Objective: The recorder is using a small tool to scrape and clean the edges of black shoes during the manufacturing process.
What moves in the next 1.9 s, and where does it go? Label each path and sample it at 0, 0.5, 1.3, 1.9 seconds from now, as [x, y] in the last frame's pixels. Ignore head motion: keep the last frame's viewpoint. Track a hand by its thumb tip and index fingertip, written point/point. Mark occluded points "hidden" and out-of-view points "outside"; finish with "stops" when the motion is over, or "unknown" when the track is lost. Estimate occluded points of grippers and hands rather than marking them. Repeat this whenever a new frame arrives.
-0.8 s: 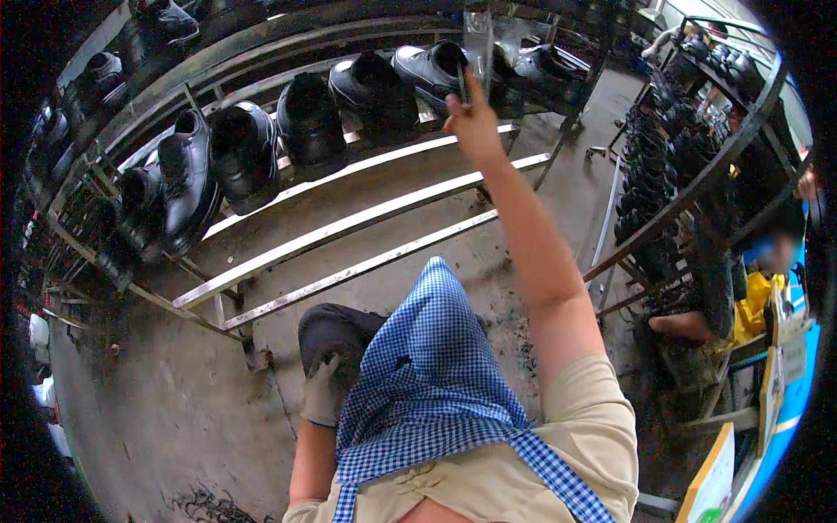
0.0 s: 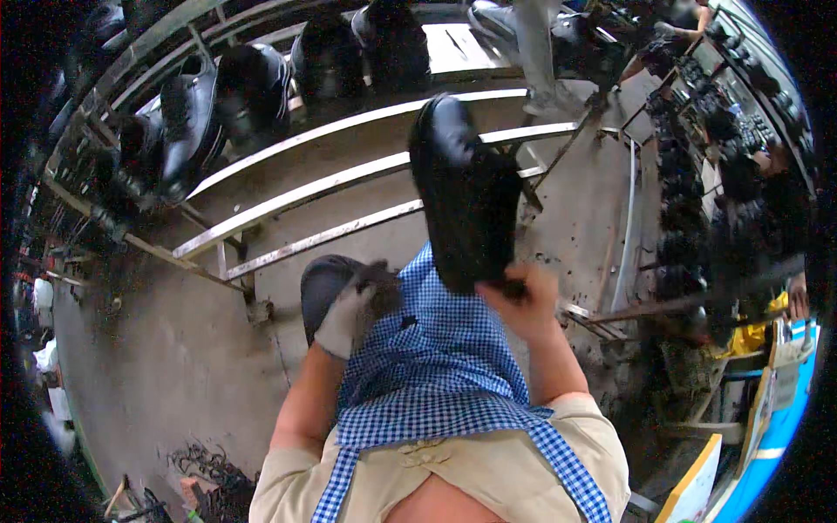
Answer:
black leather shoe: [466, 196] [357, 293] [354, 345] [362, 356]
small metal scraping knife: [513, 288] [449, 338] [407, 333] [411, 333]
left hand: [372, 280]/[382, 263] [330, 266]/[317, 236] [382, 317]/[388, 263] [385, 332]/[397, 285]
right hand: [479, 287]/[504, 279] [432, 351]/[433, 342] [424, 302]/[407, 290] [425, 321]/[420, 303]

